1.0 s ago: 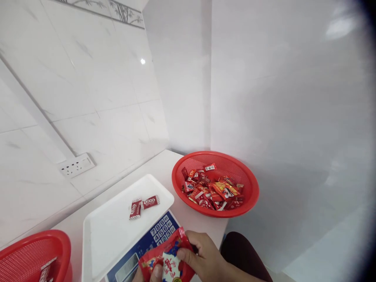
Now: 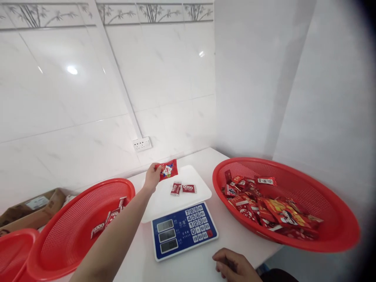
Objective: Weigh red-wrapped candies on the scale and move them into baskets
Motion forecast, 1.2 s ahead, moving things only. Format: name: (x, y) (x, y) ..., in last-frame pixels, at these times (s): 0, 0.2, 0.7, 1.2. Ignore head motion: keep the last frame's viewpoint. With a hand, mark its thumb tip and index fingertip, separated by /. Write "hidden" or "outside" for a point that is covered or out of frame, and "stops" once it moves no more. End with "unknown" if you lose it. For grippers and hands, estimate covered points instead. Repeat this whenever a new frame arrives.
red snack bag with white and blue print: (168, 170) (168, 175) (167, 179) (167, 179)
red COCO candy: (189, 188) (189, 188) (189, 188) (185, 195)
left hand: (162, 164)/(162, 166) (162, 169)/(162, 170) (178, 189)/(178, 183) (186, 198)/(185, 197)

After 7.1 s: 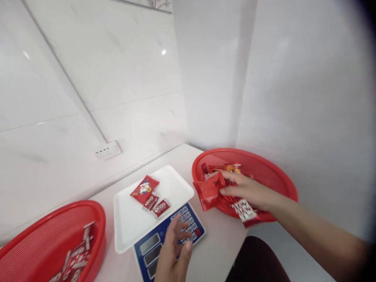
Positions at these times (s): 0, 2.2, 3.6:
plain red snack bag: (210, 190) hidden outside
small orange-red candy: hidden (195, 168) (163, 194)
right hand: (219, 192)/(210, 184) (195, 172)/(196, 172) (224, 220)/(216, 211)

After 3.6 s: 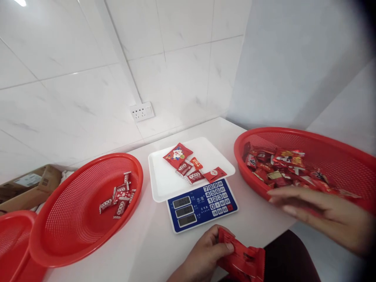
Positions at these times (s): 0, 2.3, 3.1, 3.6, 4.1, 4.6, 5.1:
red COCO candy: (194, 177) (198, 163) (290, 136) (262, 138) (238, 140) (239, 165) (241, 192)
plain red snack bag: (242, 257) (239, 247) hidden hidden hidden (236, 247) (240, 251)
red candy packet with white round logo: (214, 175) (214, 175) (214, 175) (214, 175) (214, 175) (206, 175) (205, 174)
red candy with gold ends: hidden (291, 175) (291, 175) (253, 163) (223, 153) (193, 173) (193, 173)
right hand: (281, 207)/(268, 194) (200, 167)/(189, 156) (272, 143)/(265, 136) (277, 171)/(279, 171) (232, 144)/(227, 145) (215, 176)/(206, 174) (237, 213)/(230, 210)

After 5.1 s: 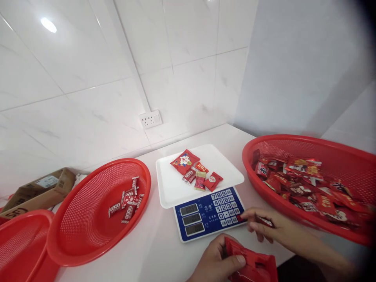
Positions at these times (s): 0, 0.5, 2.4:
red COCO candy: (251, 202) (254, 234) (261, 235)
plain red snack bag: (251, 265) (248, 257) (245, 254)
left hand: (245, 260)/(238, 251) (241, 253)/(234, 246) (236, 253)/(234, 245)
right hand: (246, 224)/(239, 220) (251, 238)/(240, 243) (255, 245)/(250, 244)

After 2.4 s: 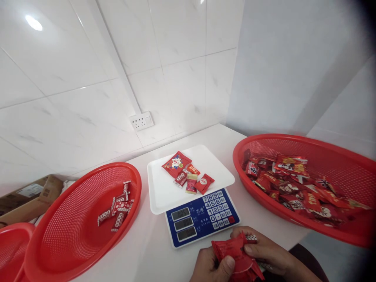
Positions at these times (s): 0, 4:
red plastic basket: (84, 221) (93, 219)
left hand: (227, 258)/(226, 248) (88, 207)/(82, 192)
right hand: (245, 249)/(241, 247) (246, 246)/(229, 239)

